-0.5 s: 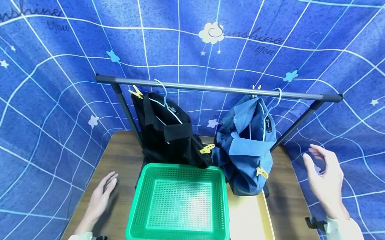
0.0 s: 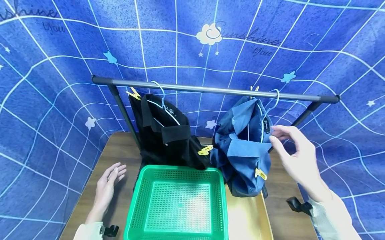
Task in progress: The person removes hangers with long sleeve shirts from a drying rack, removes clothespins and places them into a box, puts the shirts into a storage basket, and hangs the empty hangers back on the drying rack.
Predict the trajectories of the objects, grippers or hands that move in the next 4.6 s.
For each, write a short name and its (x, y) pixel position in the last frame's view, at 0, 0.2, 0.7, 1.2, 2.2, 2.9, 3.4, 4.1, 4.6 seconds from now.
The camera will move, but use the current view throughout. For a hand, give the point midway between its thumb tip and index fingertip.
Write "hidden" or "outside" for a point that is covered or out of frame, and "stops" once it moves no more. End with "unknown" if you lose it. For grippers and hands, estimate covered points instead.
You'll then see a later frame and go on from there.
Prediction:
left hand: (115, 166) (117, 162) (123, 155) (124, 144) (127, 127) (132, 127) stops
right hand: (267, 133) (251, 129) (221, 124) (199, 122) (171, 111) (162, 112) stops

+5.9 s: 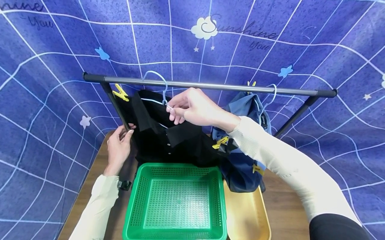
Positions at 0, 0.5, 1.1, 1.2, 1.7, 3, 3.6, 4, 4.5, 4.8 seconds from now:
black long sleeve shirt: (171, 139) (175, 144) (178, 156) (178, 159) (178, 168) (178, 173) (175, 172) stops
light blue hanger: (165, 103) (173, 113) (182, 138) (183, 142) (185, 159) (183, 181) (180, 181) (180, 180) stops
yellow clothespin: (121, 93) (124, 102) (125, 128) (125, 135) (123, 152) (130, 182) (128, 185) (129, 185) (124, 188) (124, 187)
yellow clothespin: (221, 143) (230, 154) (240, 171) (241, 174) hidden (236, 204) (230, 202) (229, 200) hidden hidden
left hand: (129, 127) (129, 128) (127, 130) (129, 128) (129, 127) (112, 170) (117, 180) (123, 189) (120, 193) (120, 192)
right hand: (166, 113) (174, 125) (183, 148) (184, 152) (186, 170) (183, 190) (180, 189) (179, 188) (175, 185) (176, 183)

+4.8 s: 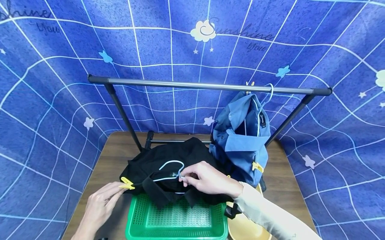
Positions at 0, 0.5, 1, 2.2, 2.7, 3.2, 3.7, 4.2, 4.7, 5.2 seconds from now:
light blue hanger: (179, 175) (182, 177) (183, 177) (185, 179) (185, 179) stops
right hand: (177, 181) (180, 179) (181, 158) (127, 188) (127, 193) (125, 193) (126, 189) (125, 186) (126, 186) (127, 189)

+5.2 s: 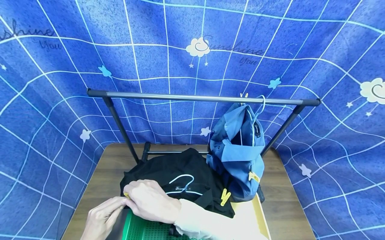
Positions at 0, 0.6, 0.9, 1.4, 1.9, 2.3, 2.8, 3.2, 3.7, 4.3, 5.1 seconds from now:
black long sleeve shirt: (177, 181) (177, 181) (177, 181) (177, 181) (178, 182) (178, 181) (171, 184) (167, 185) (175, 185) stops
light blue hanger: (185, 190) (185, 189) (185, 189) (185, 189) (185, 189) (185, 189) (174, 178) (186, 183) (184, 188) stops
yellow clothespin: (126, 195) (125, 193) (126, 191) (128, 191) (129, 190) (133, 192) (150, 179) (166, 173) (184, 169) (226, 172) (275, 176)
right hand: (123, 200) (121, 198) (120, 195) (121, 193) (125, 193) (130, 194) (147, 180) (165, 173) (184, 170) (230, 174) (277, 178)

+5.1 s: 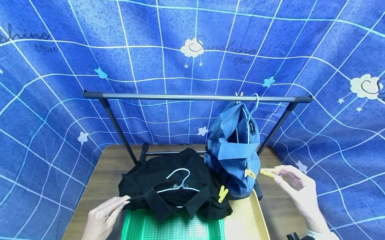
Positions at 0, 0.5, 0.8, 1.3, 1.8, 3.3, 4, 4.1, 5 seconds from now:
light blue hanger: (182, 186) (182, 186) (182, 186) (182, 186) (183, 186) (182, 186) (182, 187) (181, 186) (173, 186)
yellow clothespin: (269, 173) (264, 194) (255, 203) (239, 212) (234, 215) (230, 218) stops
yellow clothespin: (223, 194) (223, 194) (223, 193) (223, 194) (223, 194) (222, 194) (222, 194) (222, 194) (214, 193)
left hand: (123, 200) (122, 201) (123, 201) (123, 200) (122, 201) (121, 202) (121, 203) (120, 203) (111, 202)
right hand: (272, 175) (264, 195) (251, 205) (239, 213) (234, 217) (231, 217) (229, 204) (228, 201) (213, 187)

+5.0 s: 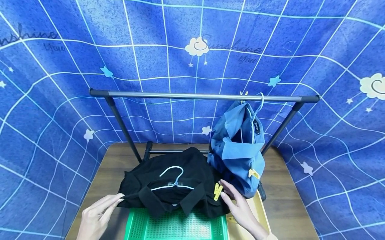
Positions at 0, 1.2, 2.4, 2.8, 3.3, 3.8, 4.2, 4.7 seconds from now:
light blue hanger: (176, 185) (166, 179) (167, 179) stops
yellow clothespin: (218, 192) (214, 186) (215, 185) (215, 184) (215, 183) (218, 187) (219, 196) (225, 206)
left hand: (116, 199) (107, 196) (109, 198) stops
right hand: (217, 186) (210, 182) (211, 184) (212, 182) (212, 182) (215, 187) (217, 195) (223, 207)

